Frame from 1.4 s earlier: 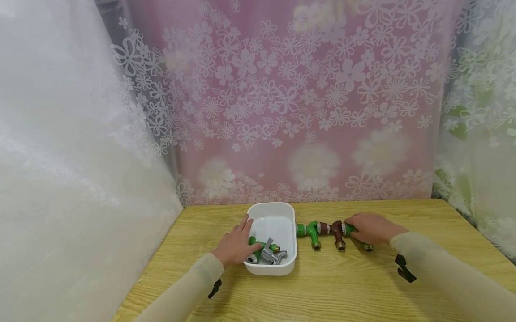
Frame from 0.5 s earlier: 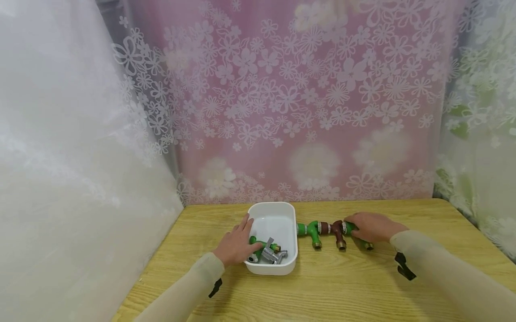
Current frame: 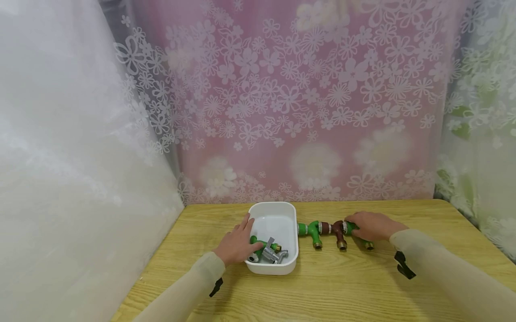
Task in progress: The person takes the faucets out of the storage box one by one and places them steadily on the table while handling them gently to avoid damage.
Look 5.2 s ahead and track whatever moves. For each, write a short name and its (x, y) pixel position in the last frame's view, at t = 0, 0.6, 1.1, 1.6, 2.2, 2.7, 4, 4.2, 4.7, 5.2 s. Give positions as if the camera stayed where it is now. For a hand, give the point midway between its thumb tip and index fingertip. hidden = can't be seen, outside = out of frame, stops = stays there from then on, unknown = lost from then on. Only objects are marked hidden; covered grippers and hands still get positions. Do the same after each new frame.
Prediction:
right hand: (353, 227) (353, 226) (348, 221) (328, 221) (299, 222) (278, 226) (260, 244) (259, 245) (263, 245) (268, 243)

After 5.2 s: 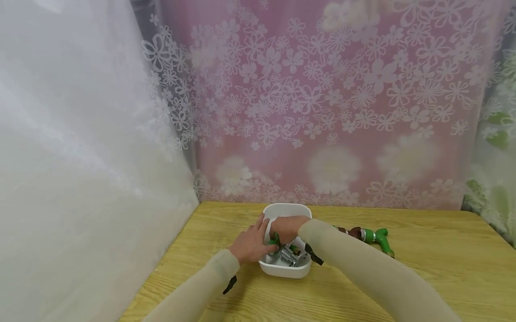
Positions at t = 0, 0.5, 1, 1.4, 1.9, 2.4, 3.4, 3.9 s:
green faucet: (277, 242) (276, 238) (277, 232) (281, 226) (282, 219) (289, 216) (350, 220) (378, 223)
right hand: (282, 245) (281, 235) (281, 232) (284, 224) (283, 219) (291, 215) (350, 218) (377, 224)

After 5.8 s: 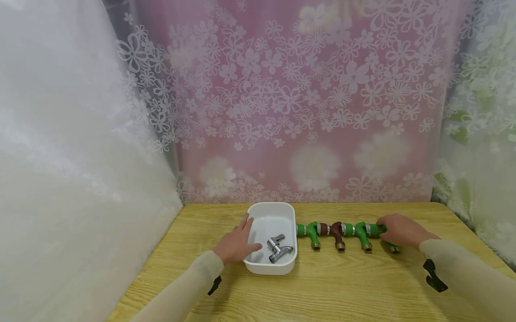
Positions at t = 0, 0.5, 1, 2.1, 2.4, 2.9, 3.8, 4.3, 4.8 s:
right hand: (382, 230) (382, 231) (382, 230) (382, 229) (379, 225) (358, 223) (311, 225) (288, 227) (280, 233)

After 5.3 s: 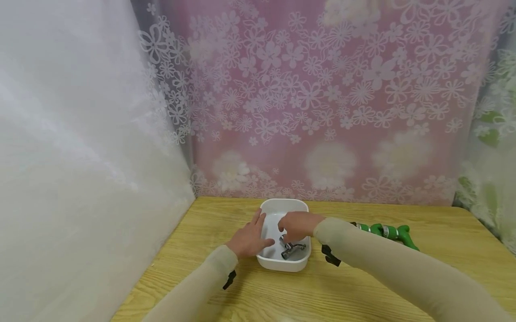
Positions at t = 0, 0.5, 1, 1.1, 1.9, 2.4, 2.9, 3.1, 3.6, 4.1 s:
silver metal faucet: (290, 249) (290, 248) (289, 247) (289, 246) (289, 227) (311, 223) (340, 225) (350, 225) (379, 224) (411, 226)
right hand: (288, 237) (286, 244) (286, 243) (286, 242) (288, 226) (311, 224) (339, 221) (349, 221) (376, 221) (406, 226)

